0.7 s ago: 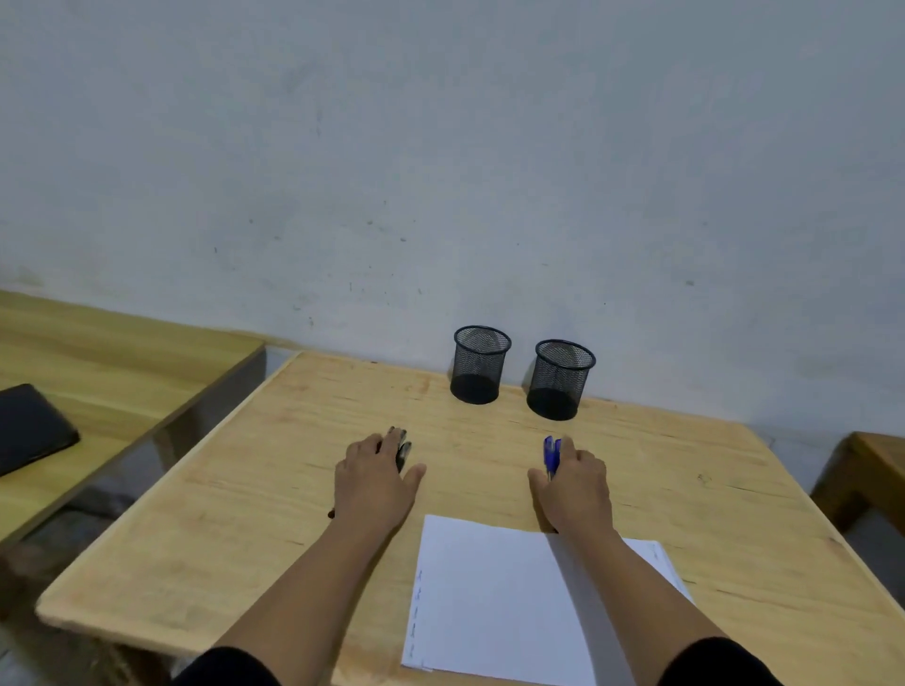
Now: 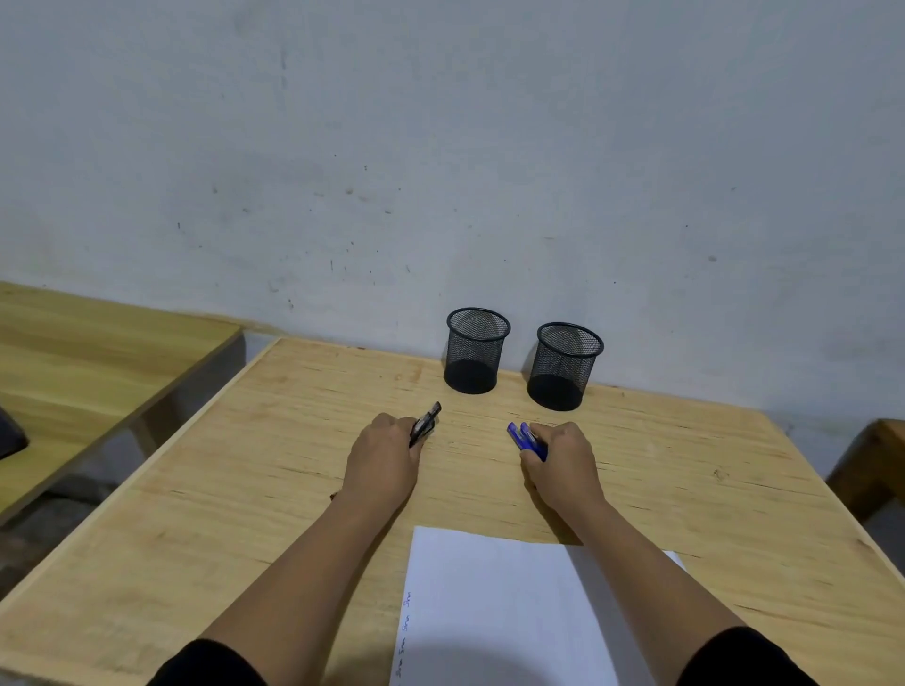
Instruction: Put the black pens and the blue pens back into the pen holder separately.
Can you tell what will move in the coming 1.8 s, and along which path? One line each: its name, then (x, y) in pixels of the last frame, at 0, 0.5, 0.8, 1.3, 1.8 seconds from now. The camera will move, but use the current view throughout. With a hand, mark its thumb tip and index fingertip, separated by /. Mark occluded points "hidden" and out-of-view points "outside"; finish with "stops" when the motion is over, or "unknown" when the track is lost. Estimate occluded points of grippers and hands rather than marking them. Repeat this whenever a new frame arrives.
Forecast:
bunch of black pens: (406, 441) (420, 416) (446, 377) (491, 250) (479, 265)
bunch of blue pens: (540, 453) (543, 453) (553, 417) (574, 270) (553, 300)
left hand: (420, 431)/(415, 425) (430, 412)/(422, 362) (459, 375)/(458, 340) (503, 234)/(483, 204) (491, 249)/(474, 225)
right hand: (523, 446)/(534, 418) (529, 445)/(537, 417) (541, 388)/(545, 364) (570, 247)/(578, 224) (550, 284)/(553, 262)

